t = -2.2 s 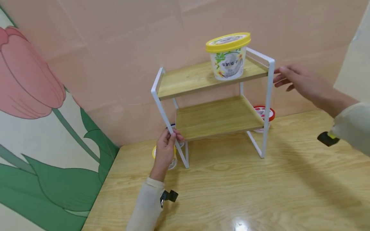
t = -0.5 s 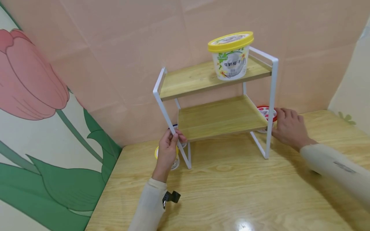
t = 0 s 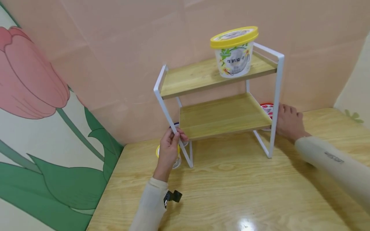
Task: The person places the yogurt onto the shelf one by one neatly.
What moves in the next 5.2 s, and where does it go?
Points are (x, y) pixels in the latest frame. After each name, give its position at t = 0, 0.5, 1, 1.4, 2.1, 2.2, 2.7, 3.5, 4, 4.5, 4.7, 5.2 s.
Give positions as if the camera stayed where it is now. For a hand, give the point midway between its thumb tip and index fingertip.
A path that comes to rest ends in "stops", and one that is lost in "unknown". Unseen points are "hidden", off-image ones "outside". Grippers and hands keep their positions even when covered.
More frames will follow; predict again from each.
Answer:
red-lidded yogurt cup: (268, 114) (268, 114) (269, 118) (274, 124) (277, 134) (278, 135) (283, 140) (291, 148) stops
right hand: (282, 113) (281, 114) (279, 117) (278, 121) (284, 130) (284, 131) (290, 136) (300, 144) stops

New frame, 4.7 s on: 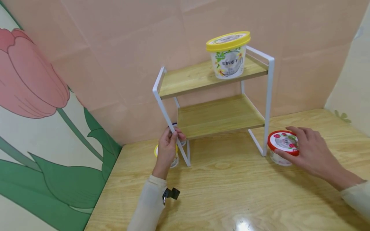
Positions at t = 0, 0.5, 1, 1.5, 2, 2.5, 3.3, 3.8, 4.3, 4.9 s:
right hand: (290, 141) (291, 142) (293, 141) (294, 142) (295, 142) (296, 143) (297, 146) (296, 143) (297, 145) (298, 150)

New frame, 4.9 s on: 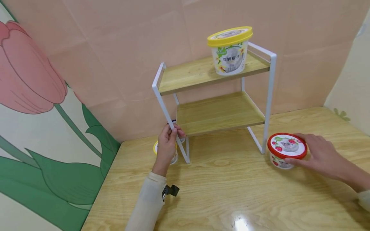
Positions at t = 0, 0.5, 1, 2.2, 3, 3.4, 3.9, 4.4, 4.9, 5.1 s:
red-lidded yogurt cup: (286, 151) (288, 155) (287, 155) (266, 158) (253, 158) (250, 158) stops
right hand: (298, 148) (299, 152) (300, 154) (276, 156) (264, 156) (261, 155) stops

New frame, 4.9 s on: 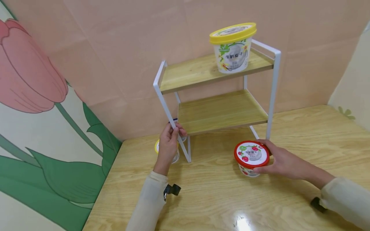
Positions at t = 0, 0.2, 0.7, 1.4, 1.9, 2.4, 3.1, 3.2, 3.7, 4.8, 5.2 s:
red-lidded yogurt cup: (251, 158) (251, 157) (251, 154) (251, 128) (243, 119) (240, 116) (234, 110) (234, 109) (235, 107) stops
right hand: (262, 156) (261, 154) (262, 151) (262, 126) (255, 116) (251, 111) (246, 102) (246, 101) (251, 97) (260, 121) (252, 149)

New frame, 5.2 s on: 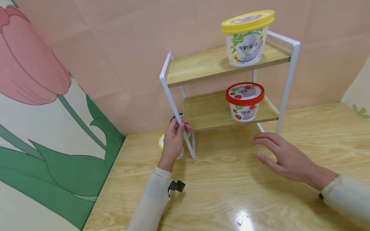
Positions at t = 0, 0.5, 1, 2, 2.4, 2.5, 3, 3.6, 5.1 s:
yellow-lidded yogurt cup: (171, 146) (171, 146) (171, 146) (171, 146) (171, 146) (171, 146) (171, 146) (171, 146) (179, 153)
left hand: (192, 123) (193, 123) (193, 123) (192, 123) (193, 123) (193, 124) (192, 125) (178, 135) (184, 148)
right hand: (262, 148) (258, 159) (261, 162) (294, 118) (286, 105) (285, 107) stops

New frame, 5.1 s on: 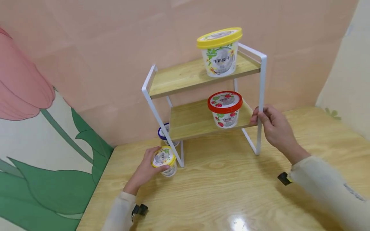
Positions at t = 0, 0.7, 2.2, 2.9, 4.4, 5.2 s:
yellow-lidded yogurt cup: (165, 161) (166, 168) (177, 175) (191, 176) (198, 175) (199, 175)
left hand: (171, 156) (174, 164) (180, 172) (194, 172) (200, 172) (202, 172)

